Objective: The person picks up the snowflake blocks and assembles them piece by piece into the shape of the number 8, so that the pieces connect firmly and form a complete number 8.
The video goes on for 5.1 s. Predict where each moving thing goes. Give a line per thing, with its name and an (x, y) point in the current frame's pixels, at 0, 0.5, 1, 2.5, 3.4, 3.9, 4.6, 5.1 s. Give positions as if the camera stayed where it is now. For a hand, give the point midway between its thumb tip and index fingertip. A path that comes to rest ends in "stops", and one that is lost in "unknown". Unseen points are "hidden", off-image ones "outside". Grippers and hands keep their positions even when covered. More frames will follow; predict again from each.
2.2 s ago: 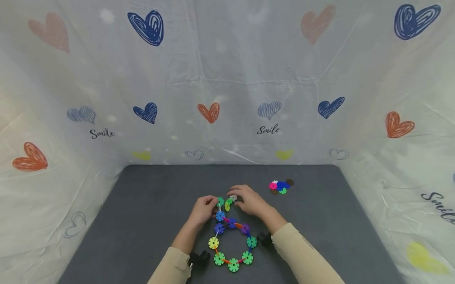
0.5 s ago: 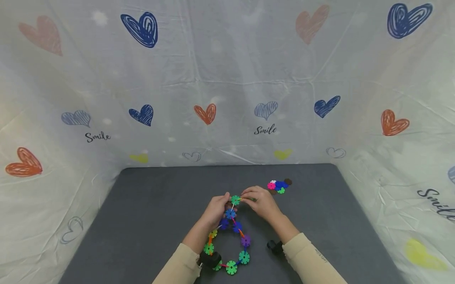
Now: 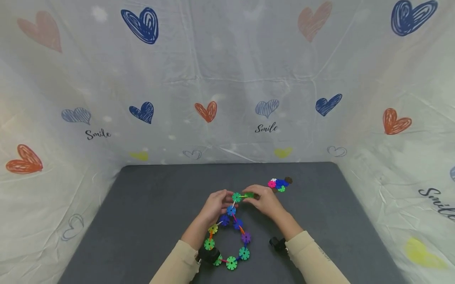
green, yellow and gray snowflake segment: (248, 195) (241, 192) (242, 196) (227, 195) hidden hidden hidden hidden
green snowflake block: (282, 189) (282, 189) hidden (269, 195) (238, 196) stops
blue snowflake block: (280, 182) (280, 182) (280, 182) (280, 182) (280, 182) (280, 182) (281, 183) (247, 200)
left hand: (229, 193) (229, 193) (231, 192) (216, 196) (233, 194) (234, 196) (238, 198) (239, 197)
right hand: (242, 197) (235, 204) (275, 183) (269, 197) (239, 194) (240, 196) (278, 184) (247, 201)

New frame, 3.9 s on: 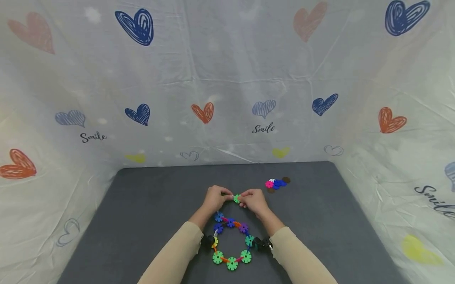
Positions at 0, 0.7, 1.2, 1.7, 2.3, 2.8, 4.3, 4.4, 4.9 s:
blue snowflake block: (278, 182) (279, 183) (245, 201) stops
right hand: (238, 197) (276, 185) (245, 202) (241, 202) (242, 201) (243, 206) stops

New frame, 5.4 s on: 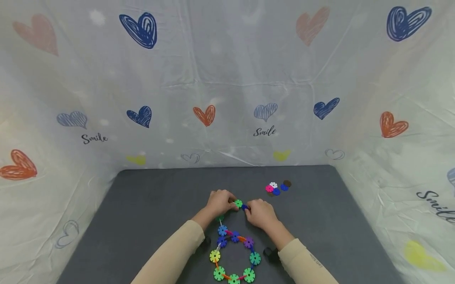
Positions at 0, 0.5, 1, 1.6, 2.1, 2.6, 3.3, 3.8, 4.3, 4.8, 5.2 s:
multicolored snowflake block ring assembly: (234, 245) (235, 247) (236, 248) (235, 248) (236, 248) (236, 248) (261, 236) stops
green snowflake block: (238, 204) (239, 204) (240, 202) (238, 202) (240, 202) (238, 204) (233, 218) (231, 220) (231, 220) hidden hidden
blue snowflake block: (245, 207) (245, 206) (246, 204) (245, 203) (247, 203) (245, 207) (239, 214) stops
brown snowflake block: (287, 183) (287, 183) (287, 183) (287, 183) (287, 183) (287, 183) (287, 183) (287, 184) (272, 187) (240, 212) (240, 213)
left hand: (237, 206) (238, 206) (238, 204) (237, 204) (239, 203) (237, 204) (232, 216) (235, 219) (235, 220) (233, 216) (233, 216)
right hand: (246, 212) (245, 210) (244, 208) (243, 207) (245, 207) (242, 237) (260, 222) (285, 182) (269, 189) (239, 208) (240, 209)

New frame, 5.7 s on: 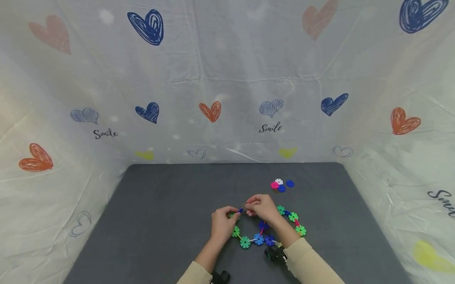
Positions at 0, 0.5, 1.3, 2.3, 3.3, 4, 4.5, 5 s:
blue snowflake block: (241, 211) (242, 210) (241, 209) (231, 211) (232, 213) hidden hidden hidden
brown snowflake block: (245, 209) (246, 210) (245, 208) (235, 208) (236, 209) (237, 210) (235, 211) hidden
blue snowflake block: (290, 183) (290, 183) (290, 183) (289, 182) (244, 206) stops
left hand: (238, 212) (239, 211) (238, 210) (227, 205) (233, 207) (235, 206) (230, 207) (239, 208)
right hand: (244, 206) (244, 204) (244, 204) (286, 182) (243, 207) (241, 207) (270, 182) (263, 186)

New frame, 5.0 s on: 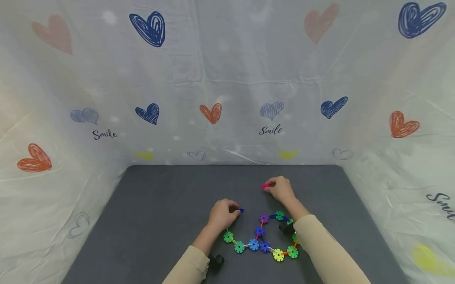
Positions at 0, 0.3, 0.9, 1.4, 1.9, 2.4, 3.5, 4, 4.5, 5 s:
pink snowflake block: (266, 186) (246, 207) (246, 208) (242, 209) (243, 209) (241, 207) (244, 207) (244, 207) (245, 205) (241, 203)
blue snowflake block: (281, 191) (281, 191) (281, 191) (276, 192) (271, 194) (248, 207) (250, 209) (250, 209) (250, 210) (248, 207)
brown snowflake block: (275, 193) (275, 193) (275, 193) (275, 193) (275, 193) (275, 193) hidden (275, 193) (275, 195) (252, 211)
left hand: (238, 210) (237, 208) (239, 208) (236, 208) (241, 208) (241, 208) (237, 204) (234, 199) (247, 210) (245, 207)
right hand: (263, 188) (245, 204) (244, 205) (276, 189) (273, 195) (248, 209) (255, 204) (277, 190) (273, 196) (252, 210)

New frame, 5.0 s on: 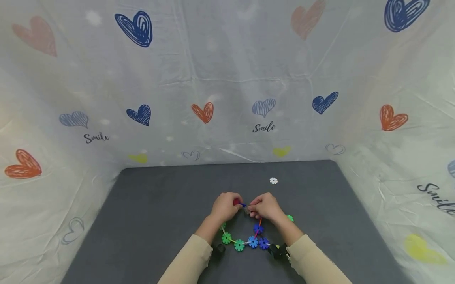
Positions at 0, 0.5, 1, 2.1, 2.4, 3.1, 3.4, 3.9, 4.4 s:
green, yellow and gray snowflake segment: (226, 237) (226, 239) (226, 240) (226, 244) (226, 245) (229, 248) (231, 252) stops
white snowflake block: (273, 181) (273, 181) (271, 179) (250, 214) stops
right hand: (248, 209) (247, 208) (266, 180) (252, 218) (249, 219) (254, 221) (256, 222) (252, 221) (249, 218)

